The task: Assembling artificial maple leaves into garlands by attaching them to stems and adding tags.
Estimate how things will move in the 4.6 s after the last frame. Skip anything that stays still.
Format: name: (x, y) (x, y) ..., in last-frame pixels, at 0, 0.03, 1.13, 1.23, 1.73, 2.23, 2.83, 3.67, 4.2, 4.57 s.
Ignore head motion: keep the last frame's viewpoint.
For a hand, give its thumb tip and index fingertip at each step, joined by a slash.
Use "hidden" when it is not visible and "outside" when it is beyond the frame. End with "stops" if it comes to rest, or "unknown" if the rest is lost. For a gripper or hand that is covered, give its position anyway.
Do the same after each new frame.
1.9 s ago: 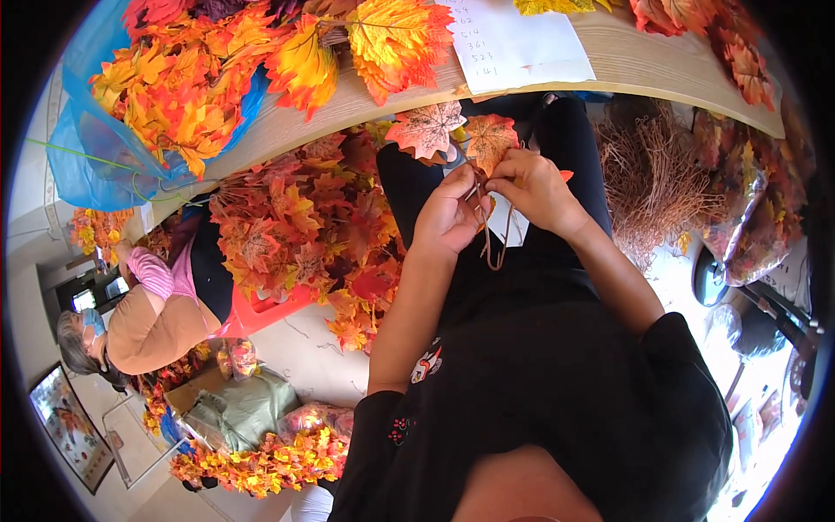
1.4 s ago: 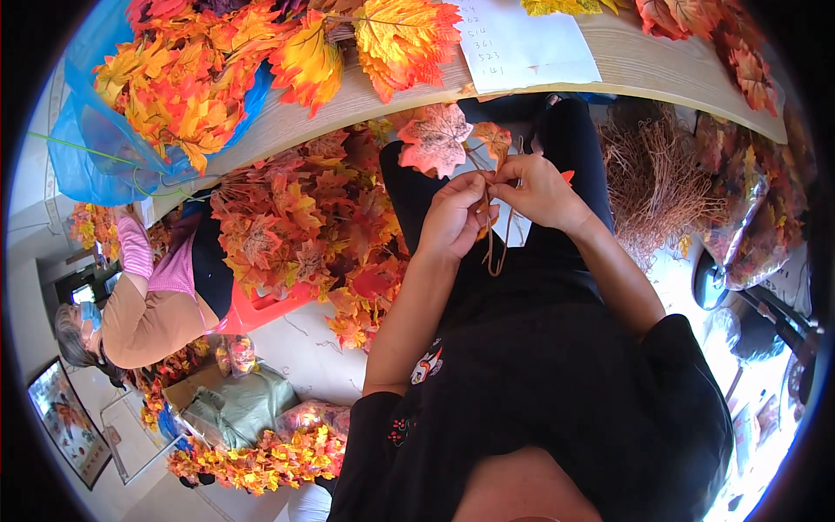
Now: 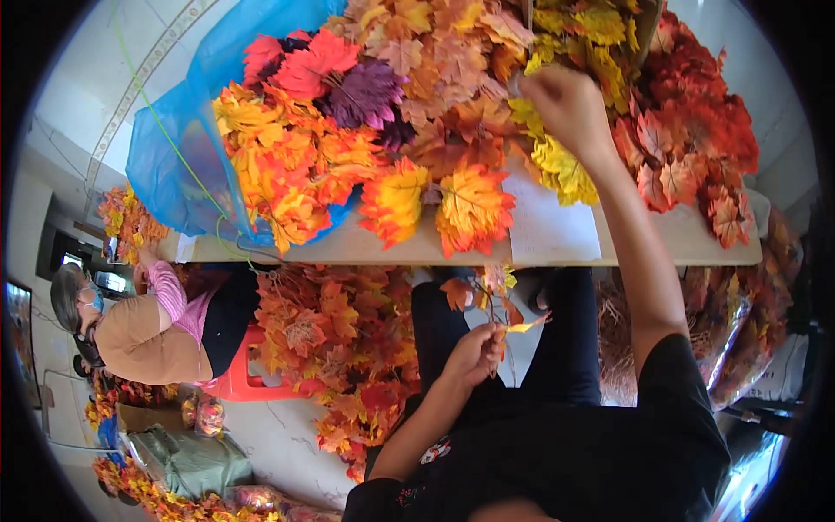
brown garland stem with maple leaves: (493, 313) (493, 312) (480, 302) (480, 301) (477, 301) (462, 299) (476, 318) (490, 313) stops
pink and orange leaf sprig: hidden hidden hidden hidden outside (531, 207) (497, 325) (508, 333) stops
left hand: (488, 326)/(496, 328) (492, 325)/(500, 327) (485, 320)/(493, 318) (486, 320)/(494, 318) (489, 323)/(495, 324) (470, 316)/(476, 315) (470, 313)/(480, 309) (494, 317)/(497, 321) stops
right hand: (526, 103)/(526, 102) (524, 56)/(526, 58) outside outside outside (585, 205)/(590, 146) (517, 346)/(514, 334) (512, 336)/(515, 334) (511, 333)/(510, 328) (509, 335)/(509, 330)

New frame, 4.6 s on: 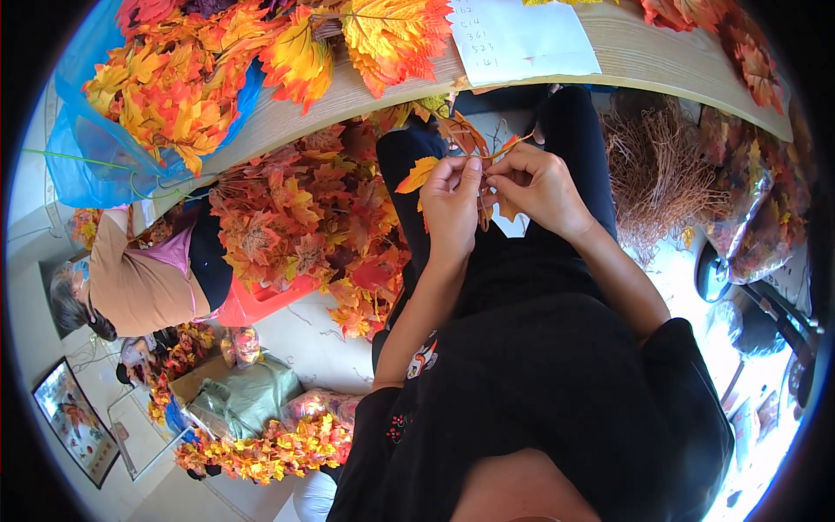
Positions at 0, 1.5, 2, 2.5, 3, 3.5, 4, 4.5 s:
brown garland stem with maple leaves: (467, 154) (495, 138) (483, 163) (492, 166) (495, 168) (475, 151) (492, 152) (492, 149)
red and salmon leaf sprig: hidden hidden hidden outside outside (541, 162) (498, 192) (496, 190)
left hand: (474, 159)/(480, 161) (478, 179)/(475, 168) (477, 173)/(492, 173) (468, 158)/(485, 159) (469, 157)/(480, 158) (462, 143)/(464, 144) (468, 146)/(473, 148) (475, 150)/(481, 152)
right hand: (495, 182)/(495, 175) (512, 133)/(514, 139) (504, 146)/(507, 144) outside outside (557, 170)/(559, 169) (499, 166)/(496, 159) (495, 163)/(499, 155)

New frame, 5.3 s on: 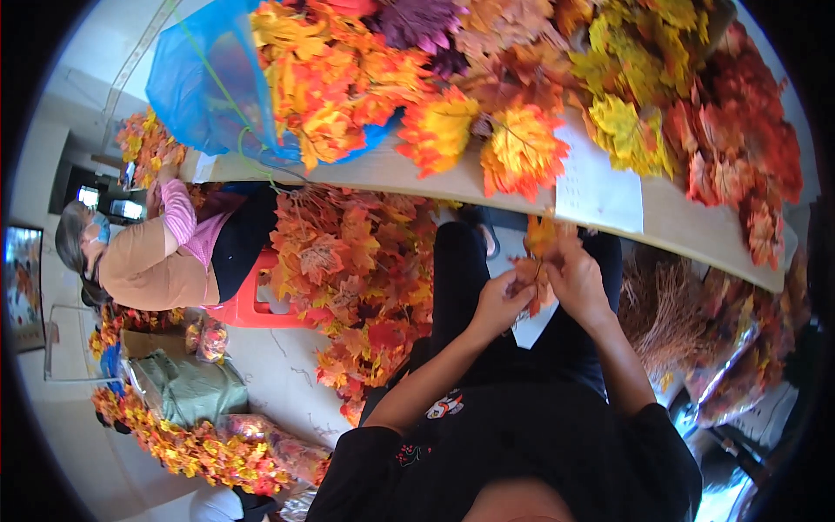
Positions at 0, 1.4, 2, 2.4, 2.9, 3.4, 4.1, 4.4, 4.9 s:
brown garland stem with maple leaves: (538, 261) (523, 257) (528, 269) (527, 268) (532, 266) (519, 268) (515, 253) (511, 248) (523, 259)
red and salmon leaf sprig: hidden (544, 295) (519, 278) (516, 276) (519, 269) (502, 260) (497, 241) stops
yellow-green leaf sprig: hidden hidden hidden hidden hidden hidden hidden (571, 301) (535, 300)
left hand: (531, 287)/(531, 283) (516, 250)/(522, 253) (518, 266)/(525, 265) (520, 270)/(526, 268) (523, 281)/(526, 284) (515, 280)/(525, 277) (515, 260)/(527, 250) (512, 258)/(518, 254) (530, 265)/(532, 265)
right hand: (551, 258)/(557, 254) (572, 295)/(570, 295) (538, 285)/(537, 277) (531, 284)/(529, 282) (537, 277)/(539, 276) (647, 70)/(653, 68) (670, 55)/(668, 46) (590, 279)/(594, 278) (548, 286)/(548, 280)

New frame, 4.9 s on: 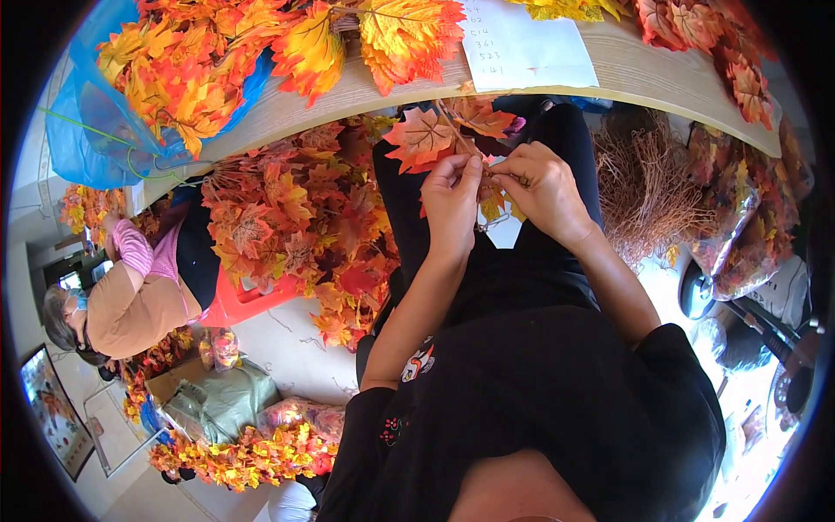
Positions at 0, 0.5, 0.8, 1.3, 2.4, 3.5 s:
brown garland stem with maple leaves: (465, 154) (469, 153) (470, 153) (472, 153) (485, 173) (461, 158)
yellow-green leaf sprig: (493, 198) (491, 205) (492, 213) (489, 217) (496, 164) (461, 117)
red and salmon leaf sprig: hidden hidden hidden hidden (693, 20) (538, 195)
left hand: (476, 159)/(479, 158) (485, 170)/(483, 167) (484, 173)/(486, 172) (482, 168)/(488, 164) (480, 184)/(491, 178) (465, 160)/(476, 154)
right hand: (504, 178)/(502, 171) (502, 182)/(502, 175) (498, 187)/(501, 182) (492, 176)/(492, 177) (502, 144)/(500, 125) (572, 171)/(572, 168)

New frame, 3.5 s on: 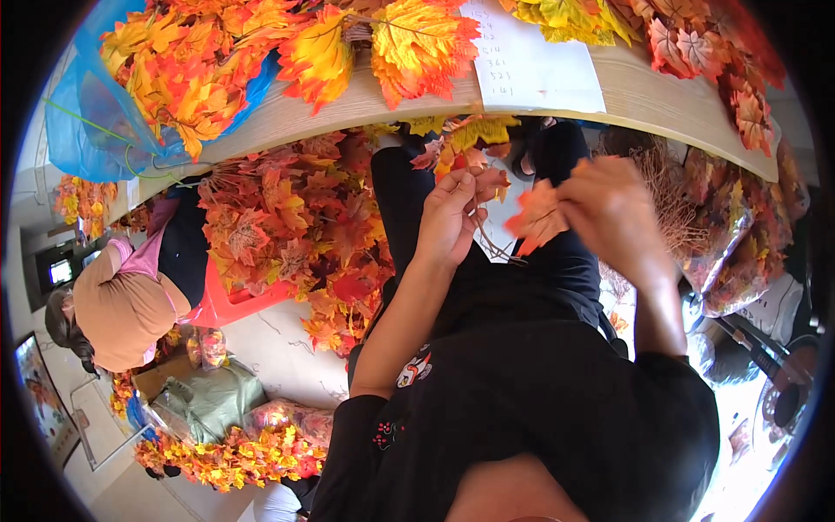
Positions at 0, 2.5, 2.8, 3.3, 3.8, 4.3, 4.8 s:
brown garland stem with maple leaves: (465, 172) (465, 168) (483, 167) (477, 173) stops
yellow-green leaf sprig: (467, 130) (425, 130) (454, 125) (451, 124) (462, 127) (433, 132) (433, 149)
red and salmon leaf sprig: (540, 215) (506, 236) (508, 237) (503, 239) (496, 240) (465, 181) hidden
left hand: (468, 175)/(480, 169) (467, 168)/(471, 165) (480, 175)/(490, 173) (475, 180)/(484, 176) (481, 192)/(488, 188) (486, 192)/(500, 201) (469, 179)/(480, 186)
right hand: (575, 194)/(577, 191) (521, 193)/(523, 186) (507, 200)/(509, 197) (497, 197)/(495, 194) (494, 192)/(490, 190) (496, 181)/(500, 175) outside

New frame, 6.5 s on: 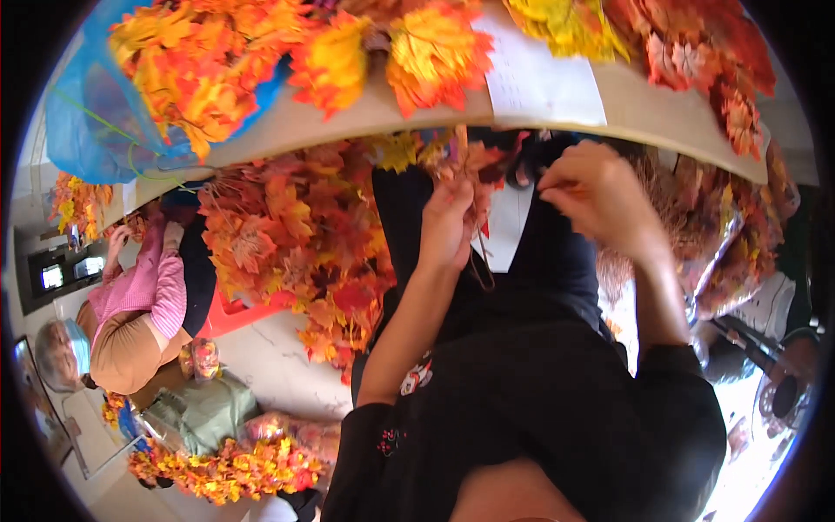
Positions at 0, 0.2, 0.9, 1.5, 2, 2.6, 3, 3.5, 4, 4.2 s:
brown garland stem with maple leaves: (462, 172) (489, 179) (487, 185) (489, 194) (502, 196) (505, 183) stops
yellow-green leaf sprig: (399, 149) (423, 145) (419, 143) (439, 149) hidden hidden hidden hidden hidden hidden
purple and orange leaf sprig: (527, 170) (531, 178) (530, 184) hidden hidden (533, 150) (531, 159) (525, 162) stops
left hand: (468, 183)/(474, 183) (497, 190)/(497, 192) (499, 199)/(497, 199) (494, 207)/(507, 197) (507, 243)/(510, 239) (485, 200)/(499, 195) (485, 207)/(496, 197) stops
right hand: (554, 187)/(557, 182) (517, 214)/(521, 211) (512, 214)/(511, 214) (513, 204)/(515, 201) (528, 182)/(530, 175) (673, 49)/(679, 47) (665, 39)/(669, 38) (693, 41)/(696, 41) stops

